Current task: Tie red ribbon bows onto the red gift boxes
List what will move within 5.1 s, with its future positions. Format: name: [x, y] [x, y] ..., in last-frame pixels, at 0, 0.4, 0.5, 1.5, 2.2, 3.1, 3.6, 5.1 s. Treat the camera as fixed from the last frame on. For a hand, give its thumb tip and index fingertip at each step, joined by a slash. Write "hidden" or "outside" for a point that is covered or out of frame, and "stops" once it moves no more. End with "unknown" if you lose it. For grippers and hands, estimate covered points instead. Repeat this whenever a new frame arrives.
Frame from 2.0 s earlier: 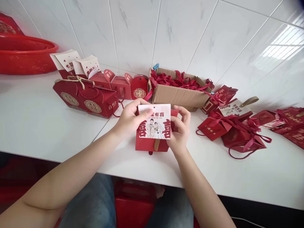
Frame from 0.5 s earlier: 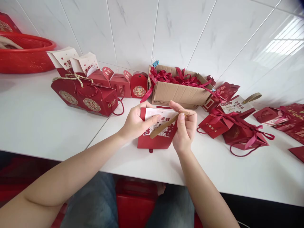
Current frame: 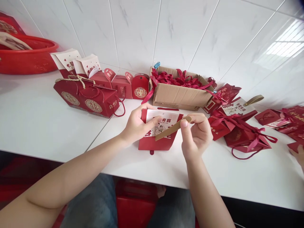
red gift box: [156, 139] [156, 139] [155, 140] [156, 142] [155, 143] [155, 141] [155, 140] [161, 168]
white printed wedding card: [161, 124] [160, 125] [160, 126] [159, 130] [160, 127] [161, 126] [161, 127] [167, 159]
gold handle strap: [171, 129] [169, 130] [168, 131] [167, 132] [165, 141] [159, 144] [157, 140] [186, 158]
left hand: [166, 119]/[155, 115] [166, 121]/[156, 117] [165, 121]/[156, 119] [165, 129]/[162, 125] [163, 123]/[158, 120] [163, 122]/[157, 119] [164, 123]/[157, 121] [175, 130]/[176, 138]
right hand: [183, 121]/[185, 123] [169, 123]/[175, 127] [166, 123]/[172, 127] [163, 128]/[169, 133] [165, 123]/[168, 126] [176, 125]/[171, 121] [173, 126]/[174, 119] [175, 139]/[173, 143]

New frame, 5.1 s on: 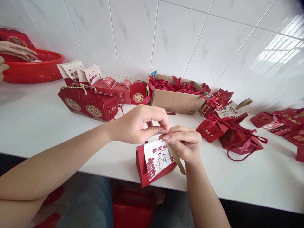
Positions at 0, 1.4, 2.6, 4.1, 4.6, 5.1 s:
red gift box: [153, 165] [153, 165] [154, 153] [150, 141] stops
white printed wedding card: [159, 157] [159, 154] [159, 143] [155, 128] stops
gold handle strap: [175, 155] [175, 153] [173, 146] [157, 139] [162, 140] [159, 141]
left hand: [166, 131]/[167, 138] [162, 126]/[165, 134] [165, 125]/[168, 117] [156, 129]/[152, 126] [157, 129]/[154, 126] [156, 132]/[154, 126]
right hand: [167, 139]/[163, 141] [166, 135]/[166, 134] [170, 127]/[166, 127] [162, 125]/[159, 127] [163, 125]/[160, 124] [162, 126]/[160, 128]

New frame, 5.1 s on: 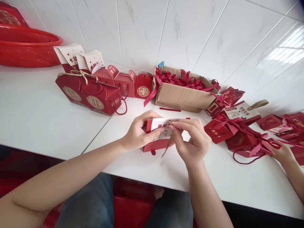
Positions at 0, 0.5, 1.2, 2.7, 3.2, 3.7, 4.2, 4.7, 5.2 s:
red gift box: [158, 141] [159, 141] [159, 141] [170, 129] [163, 132] [162, 124] stops
white printed wedding card: [163, 128] [164, 128] [164, 129] [174, 121] [160, 129] [161, 123] [165, 118] [165, 120] [165, 120]
gold handle strap: [169, 142] [164, 140] [167, 144] [176, 132] [151, 105] [163, 121] [153, 125] [155, 121] [155, 122]
left hand: [165, 130]/[163, 124] [165, 130]/[164, 123] [164, 132]/[165, 125] [174, 146]/[167, 145] [149, 91]/[142, 92] [170, 113]/[170, 117] [162, 136]/[168, 126] [164, 116]/[167, 118] [164, 119]/[167, 122]
right hand: [173, 125]/[172, 127] [171, 126]/[170, 127] [172, 126]/[172, 127] [185, 120]/[187, 124] [169, 130]/[172, 132] [165, 128]/[164, 131] stops

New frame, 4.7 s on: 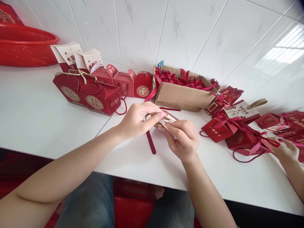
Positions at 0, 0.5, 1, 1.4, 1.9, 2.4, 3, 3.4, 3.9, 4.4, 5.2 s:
red gift box: [164, 122] [164, 122] [165, 123] [165, 123] [165, 123] [170, 127] [169, 124] [168, 124] [167, 123] [167, 123] [169, 126]
white printed wedding card: [166, 120] [166, 120] [167, 120] [167, 121] [167, 120] [170, 125] [169, 121] [168, 123] [167, 121] [167, 121] [168, 124]
left hand: [165, 115]/[168, 118] [166, 119]/[168, 122] [166, 119]/[168, 122] [168, 121]/[171, 124] [166, 125]/[171, 125] [164, 130]/[167, 128] [159, 126]/[165, 128] [155, 128]/[161, 121] [155, 130]/[163, 117] [157, 131]/[165, 118] [160, 130]/[168, 117]
right hand: [166, 127]/[166, 130] [166, 127]/[166, 131] [167, 127]/[167, 131] [167, 127]/[168, 130] [168, 127]/[167, 127] [166, 127]/[173, 127] [165, 128]/[164, 124] [164, 129]/[163, 125] [166, 130]/[162, 126] [166, 130]/[162, 126] [164, 128]/[167, 126]

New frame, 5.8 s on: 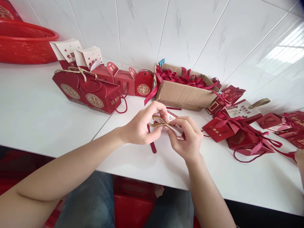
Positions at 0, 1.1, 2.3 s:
white printed wedding card: [170, 123] [168, 124] [176, 120]
gold handle strap: [160, 122] [165, 114] [190, 118]
left hand: [162, 130]/[168, 119] [163, 119]/[166, 111] [169, 131]/[167, 101]
right hand: [167, 126]/[170, 125] [173, 121]/[175, 122] [187, 119]/[187, 116]

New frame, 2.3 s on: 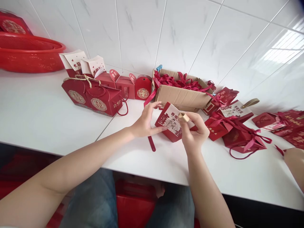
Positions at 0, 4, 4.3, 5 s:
red gift box: [172, 127] [214, 121] [215, 119] [219, 120]
white printed wedding card: [172, 120] [217, 114] [217, 113] [224, 113]
gold handle strap: [184, 118] [232, 104] [231, 104] [241, 103]
red and white gift box with cartoon couple: [94, 67] [87, 55] outside [176, 114]
left hand: [167, 130]/[164, 103] [82, 52]/[75, 43] outside [174, 97]/[175, 86]
right hand: [181, 118]/[182, 116] [212, 123]/[230, 123] [210, 123]/[234, 124] [186, 106]/[182, 106]

